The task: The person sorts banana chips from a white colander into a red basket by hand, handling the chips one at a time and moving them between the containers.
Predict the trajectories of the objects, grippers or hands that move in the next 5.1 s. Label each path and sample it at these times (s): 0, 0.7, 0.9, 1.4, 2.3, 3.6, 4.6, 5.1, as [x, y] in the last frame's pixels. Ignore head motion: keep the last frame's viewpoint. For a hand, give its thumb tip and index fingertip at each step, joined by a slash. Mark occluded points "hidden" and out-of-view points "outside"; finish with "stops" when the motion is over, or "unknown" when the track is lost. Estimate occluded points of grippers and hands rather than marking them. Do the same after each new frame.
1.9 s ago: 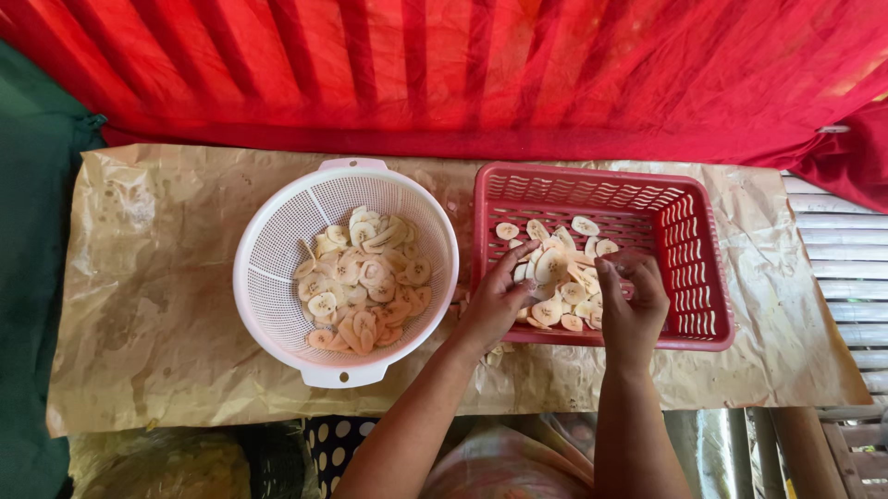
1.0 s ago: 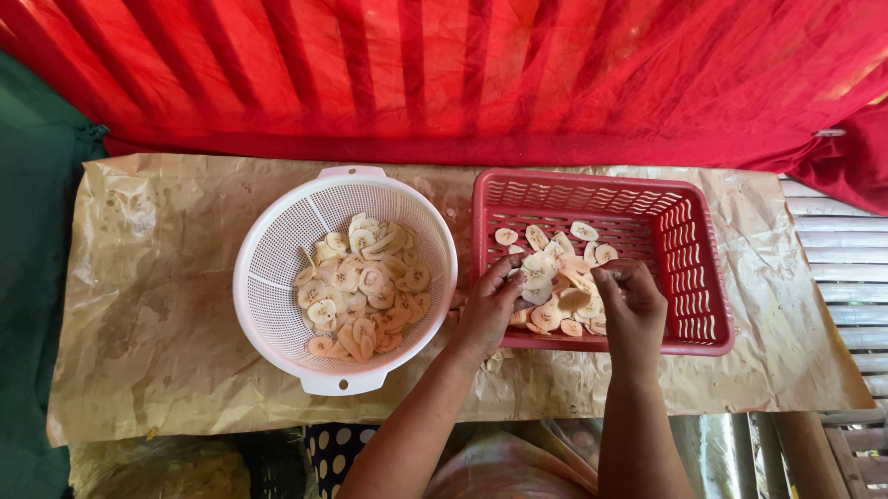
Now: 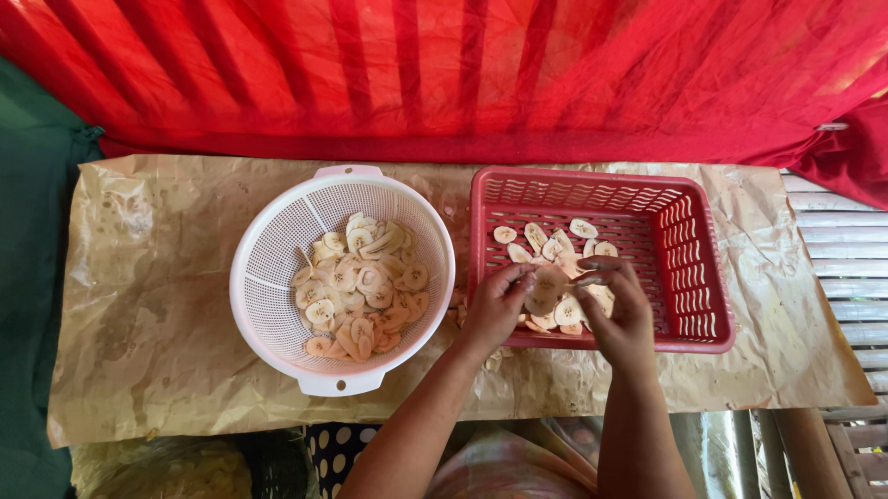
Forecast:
clump of banana slices: [544, 288] [541, 282] [540, 280] [534, 278] [538, 273] [564, 280] [562, 274] hidden
left hand: [534, 277]/[541, 266] [523, 277]/[539, 260] [526, 276]/[540, 258] [524, 270]/[537, 253] [532, 281]/[541, 262] [552, 290]/[549, 262] [552, 294]/[560, 276] [434, 274]/[449, 258]
right hand: [574, 292]/[578, 277] [577, 277]/[576, 264] [616, 264]/[616, 255] [552, 295]/[563, 281] [601, 293]/[591, 282] [592, 278]/[593, 274] [639, 263]/[627, 262] [615, 265]/[619, 262]

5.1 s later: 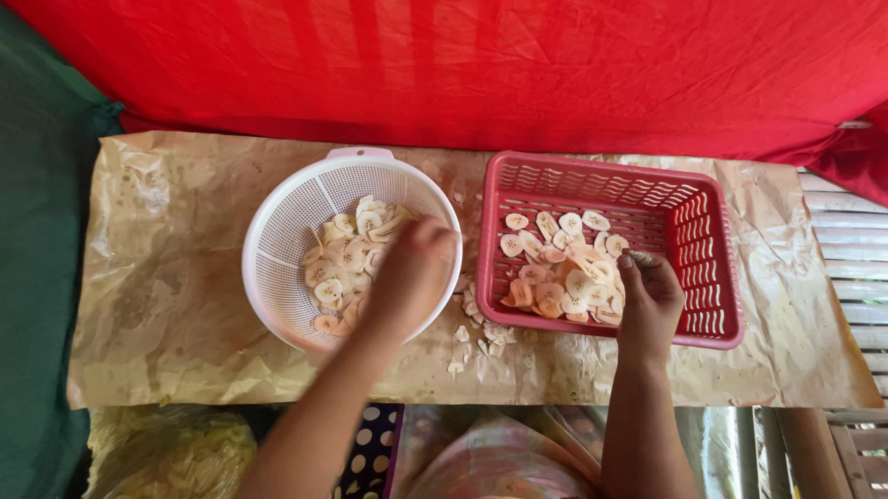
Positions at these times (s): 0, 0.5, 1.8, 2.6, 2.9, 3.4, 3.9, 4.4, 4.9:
clump of banana slices: hidden hidden [386, 263] [407, 225] [499, 260] [517, 252] [519, 253] [528, 250] [540, 249]
left hand: [443, 262]/[458, 246] [373, 248]/[378, 239] [375, 267]/[383, 257] [395, 235]/[401, 243] [490, 263]/[494, 275] [505, 247]/[521, 252] [516, 256]/[528, 267] [528, 261]/[543, 265] [539, 266]/[539, 268]
right hand: [626, 261]/[631, 258] [617, 262]/[620, 258] [497, 321]/[488, 298] [500, 316]/[490, 293] [506, 281]/[511, 246] [598, 253]/[591, 246] [525, 278]/[526, 252] [537, 284]/[540, 253] [563, 278]/[561, 262]

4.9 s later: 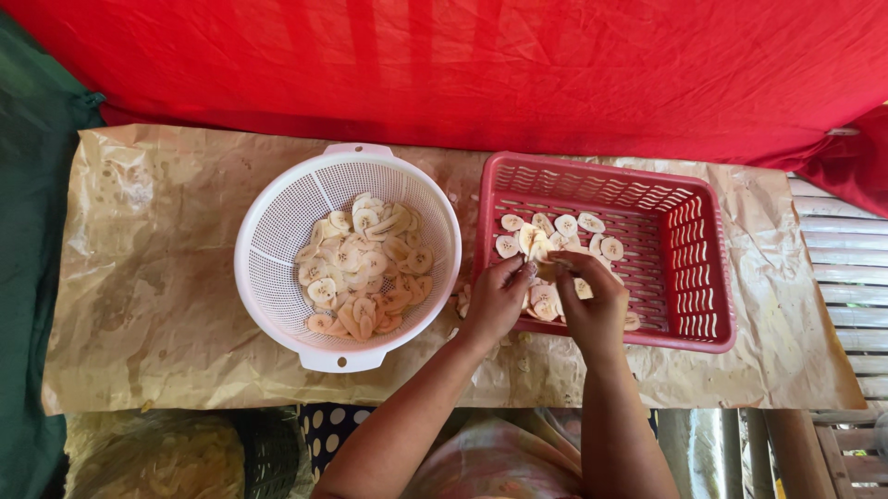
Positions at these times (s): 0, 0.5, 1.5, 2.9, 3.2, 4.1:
clump of banana slices: [534, 248] [537, 253] [543, 262] [545, 276] stops
left hand: [533, 265]/[532, 267] [533, 275]/[542, 274] [532, 275]/[540, 276] [536, 279]/[549, 270] [530, 269]/[539, 255] [544, 294]/[554, 252]
right hand: [558, 277]/[555, 261] [552, 272]/[561, 249] [554, 282]/[565, 268] [609, 262]/[610, 260] [561, 284]/[559, 268] [559, 279]/[557, 265]

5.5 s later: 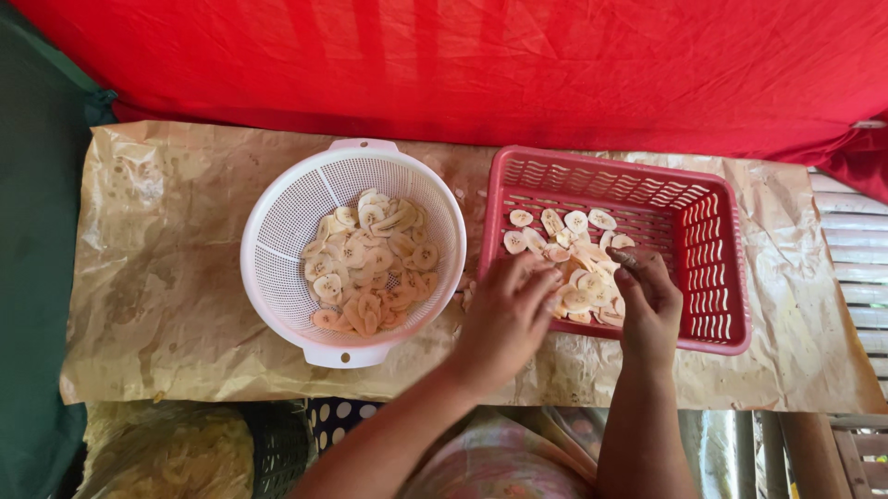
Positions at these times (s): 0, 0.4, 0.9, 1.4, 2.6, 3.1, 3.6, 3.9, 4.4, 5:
small stack of banana slices: hidden hidden [347, 239] [469, 260] [500, 284] [503, 275] [543, 271] [540, 282] [545, 283] [537, 280]
left hand: [559, 296]/[555, 276] [347, 267]/[374, 230] [342, 241]/[350, 222] [444, 273]/[473, 237] [496, 286]/[505, 269] [505, 288]/[512, 264] [527, 302]/[536, 255] [532, 300]/[544, 256] [537, 296]/[554, 266] [531, 292]/[541, 259]
right hand: [617, 275]/[618, 255] [587, 269]/[584, 259] [577, 266]/[572, 257] [522, 305]/[523, 278] [530, 337]/[528, 318] [574, 279]/[573, 271] [548, 281]/[551, 265] [557, 281]/[558, 270] [563, 278]/[563, 267] [539, 282]/[545, 265]

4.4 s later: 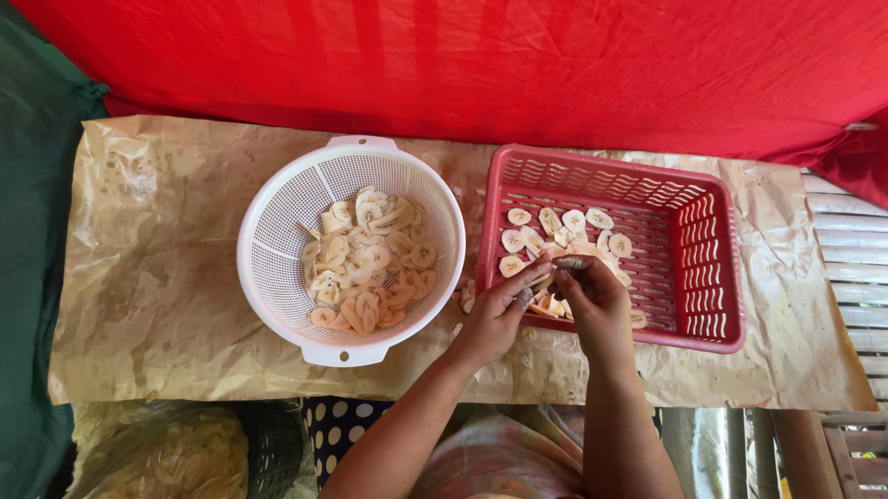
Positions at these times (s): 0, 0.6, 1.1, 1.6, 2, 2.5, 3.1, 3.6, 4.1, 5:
small stack of banana slices: [542, 279] [535, 276] [532, 276] [584, 246] hidden hidden hidden hidden hidden hidden
large clump of banana slices: hidden hidden hidden hidden hidden [322, 237] [459, 235] [466, 244] [486, 278] [515, 275]
left hand: [534, 292]/[552, 262] [528, 288]/[538, 255] [535, 292]/[541, 255] [541, 270]/[541, 229] [356, 242]/[320, 215] [308, 231]/[318, 213] [453, 230]/[461, 199] [449, 231]/[462, 215] [465, 259]/[482, 245] [496, 264]/[509, 241]
right hand: [560, 273]/[560, 263] [536, 278]/[543, 261] [549, 275]/[552, 267] [607, 257]/[606, 248] [594, 252]/[593, 252] [584, 257]/[583, 255] [481, 279]/[487, 245] [493, 256]/[490, 247] [547, 242]/[552, 224] [533, 281]/[531, 259]

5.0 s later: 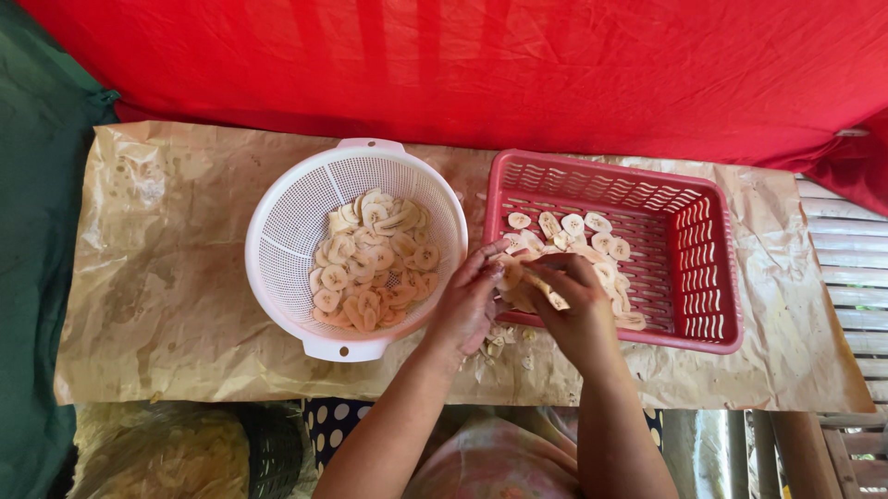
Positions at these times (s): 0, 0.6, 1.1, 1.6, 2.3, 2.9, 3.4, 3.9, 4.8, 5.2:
large clump of banana slices: [515, 279] [540, 277] [540, 278] [532, 271] [534, 271] [520, 263] [519, 259] [525, 263] [528, 266] [537, 262]
left hand: [496, 267]/[508, 245] [522, 265]/[534, 250] [523, 285]/[528, 241] [529, 285]/[524, 234] [528, 281]/[522, 233] [508, 276]/[501, 227] [510, 273]/[497, 229] [515, 280]/[503, 228] [515, 277]/[502, 230] [525, 288]/[516, 234]
right hand: [533, 284]/[531, 263] [538, 287]/[541, 252] [603, 261]/[611, 230] [536, 285]/[539, 260] [550, 281]/[558, 257] [578, 253]/[585, 247] [543, 276]/[547, 255] [547, 268]/[556, 255] [589, 250]/[603, 240] [536, 272]/[553, 245]

